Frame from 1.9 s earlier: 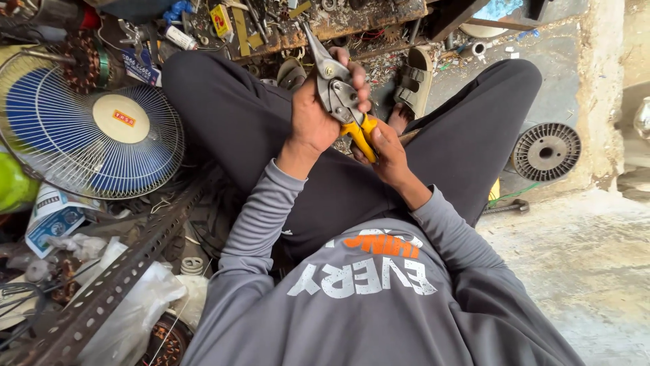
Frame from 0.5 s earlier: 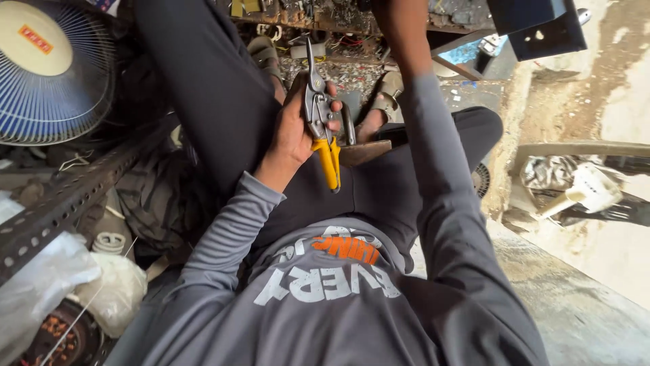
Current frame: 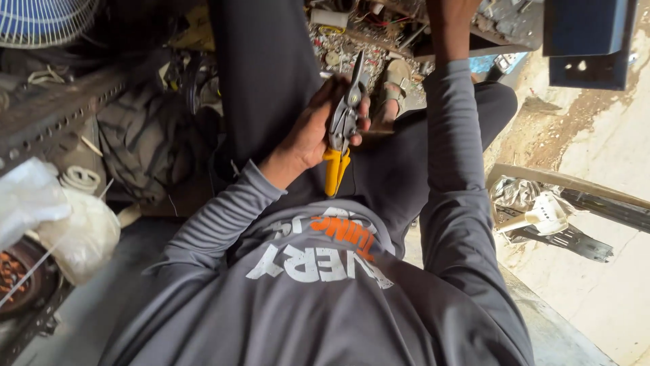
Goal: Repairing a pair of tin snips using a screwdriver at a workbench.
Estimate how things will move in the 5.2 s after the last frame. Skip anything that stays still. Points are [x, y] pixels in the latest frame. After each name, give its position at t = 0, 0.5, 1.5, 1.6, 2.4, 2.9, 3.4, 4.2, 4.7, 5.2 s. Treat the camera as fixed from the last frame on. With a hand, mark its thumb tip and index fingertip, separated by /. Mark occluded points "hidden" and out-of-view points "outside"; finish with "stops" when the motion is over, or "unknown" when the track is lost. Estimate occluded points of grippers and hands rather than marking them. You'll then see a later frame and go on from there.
yellow-handled tin snips: [344, 124] [324, 140] [345, 158] [346, 158] [343, 156] [343, 155] [346, 151] [348, 149] [343, 146] [357, 142]
small thin screwdriver: hidden hidden [409, 163] [409, 162] [407, 160] [406, 158] [407, 149] [406, 135] [398, 135] hidden
left hand: [336, 89]/[350, 86] [310, 105]/[324, 107] [341, 126]/[350, 121] [340, 126]/[349, 121] [340, 124]/[346, 124] [339, 123]/[347, 124] [342, 122]/[345, 121] [343, 115]/[349, 111] [338, 111]/[351, 101] [347, 110]/[357, 102]

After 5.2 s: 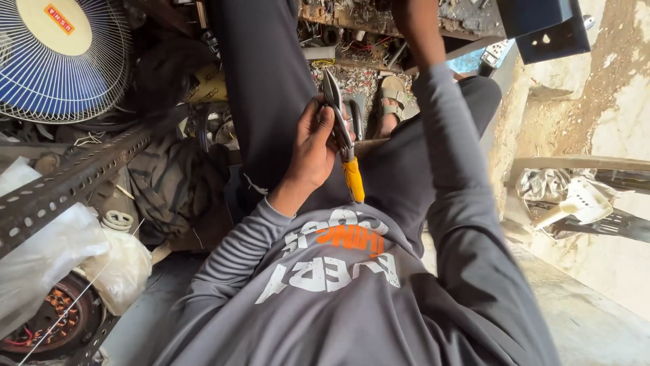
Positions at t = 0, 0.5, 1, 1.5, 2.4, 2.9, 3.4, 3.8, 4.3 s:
yellow-handled tin snips: [343, 137] [350, 124] [376, 119] [373, 123] [372, 142] [354, 165] [359, 170] [353, 170] [353, 164]
left hand: [328, 109]/[337, 102] [338, 106]/[340, 88] [357, 144]/[344, 140] [367, 150]/[366, 150] [368, 161]/[370, 158] [331, 123]/[346, 113] [331, 121]/[335, 118] [329, 121]/[324, 121] [329, 116]/[339, 112]
right hand: outside [345, 169]/[348, 158] [388, 199]/[372, 170] [357, 194]/[355, 166] [354, 208]/[351, 171] [368, 222]/[360, 202] [382, 217]/[367, 195] [374, 212]/[363, 194] [366, 214]/[366, 189]

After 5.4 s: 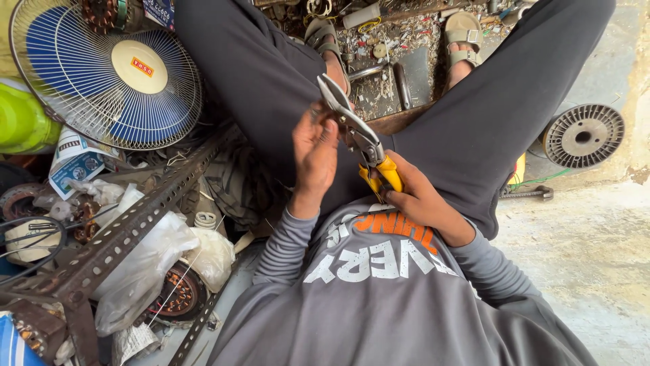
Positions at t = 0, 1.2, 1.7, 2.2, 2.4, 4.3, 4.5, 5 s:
yellow-handled tin snips: [364, 140] [356, 136] [352, 138] [352, 144] [356, 143] [335, 111] [318, 116] [322, 131]
long screwdriver with tan sleeve: hidden hidden hidden hidden hidden hidden outside [419, 137]
left hand: [331, 122]/[332, 99] [330, 116]/[348, 105] [321, 116]/[336, 93] [324, 125]/[333, 118] [331, 129]/[339, 120] [312, 84]/[344, 83] [299, 97]/[318, 85] [298, 114]/[314, 101]
right hand: [389, 198]/[370, 169] [371, 182]/[373, 157] [368, 178]/[381, 147] [362, 181]/[369, 141] [359, 184]/[365, 143] unknown

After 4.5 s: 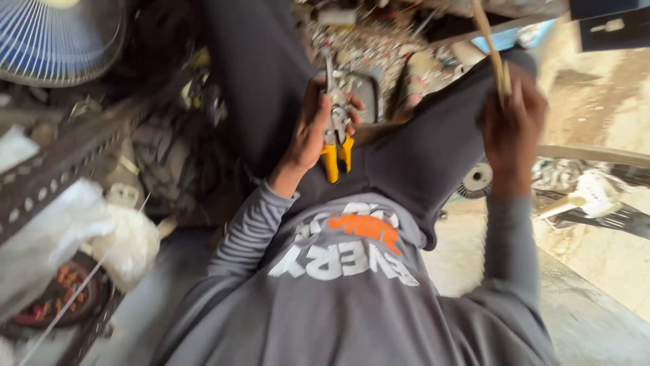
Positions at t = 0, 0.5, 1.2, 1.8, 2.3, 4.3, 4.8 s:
yellow-handled tin snips: [336, 122] [339, 139] [340, 138] [342, 137] [345, 138] hidden [341, 183]
long screwdriver with tan sleeve: [494, 53] [421, 163] [423, 163] [426, 162] [434, 163] [455, 148] [441, 147]
left hand: [324, 99]/[341, 91] [321, 116]/[333, 106] [322, 113]/[335, 103] [324, 112]/[338, 106] [344, 125]/[345, 114] unknown
right hand: [512, 78]/[497, 76] [460, 187]/[465, 174] [462, 188]/[466, 176] [471, 187]/[471, 172] [522, 197]/[481, 179] [513, 181]/[486, 159] [488, 176]/[465, 157]

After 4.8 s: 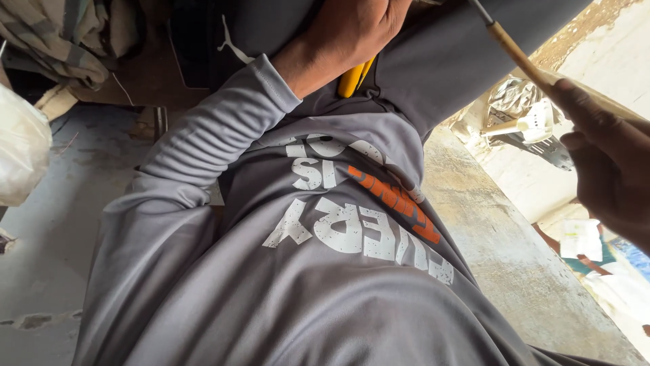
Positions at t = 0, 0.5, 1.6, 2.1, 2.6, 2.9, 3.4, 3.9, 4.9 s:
yellow-handled tin snips: [354, 76] hidden hidden hidden [360, 87] [382, 79] [412, 23] [385, 19] [463, 29]
long screwdriver with tan sleeve: [528, 67] [532, 59] [540, 63] [558, 69] [536, 76] [530, 75] outside hidden hidden
right hand: [570, 124]/[559, 91] [577, 134]/[566, 91] [571, 128]/[578, 105] [598, 115]/[586, 115] [570, 119]/[566, 110] [567, 122]/[556, 113] [600, 23]/outside unknown

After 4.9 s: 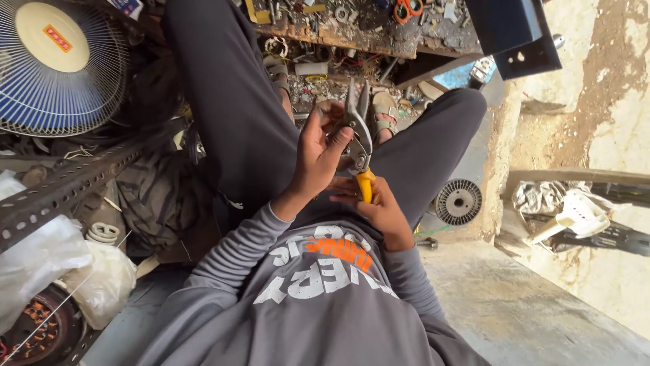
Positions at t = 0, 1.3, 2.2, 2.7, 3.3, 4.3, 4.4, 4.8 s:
yellow-handled tin snips: [359, 142] [327, 184] [327, 195] [340, 181] [355, 154] [352, 169] [353, 170] [360, 172]
left hand: [349, 129]/[344, 109] [306, 176]/[313, 153] [306, 188]/[312, 161] [325, 161]/[330, 140] [346, 142]/[350, 119] [351, 151]/[354, 133] [351, 152]/[354, 134] [356, 156]/[357, 136]
right hand: [357, 202]/[343, 173] [356, 223]/[353, 202] [352, 237]/[357, 210] [355, 227]/[349, 204] [371, 228]/[343, 192] [337, 214]/[326, 198] [342, 216]/[331, 196] [366, 221]/[346, 191]

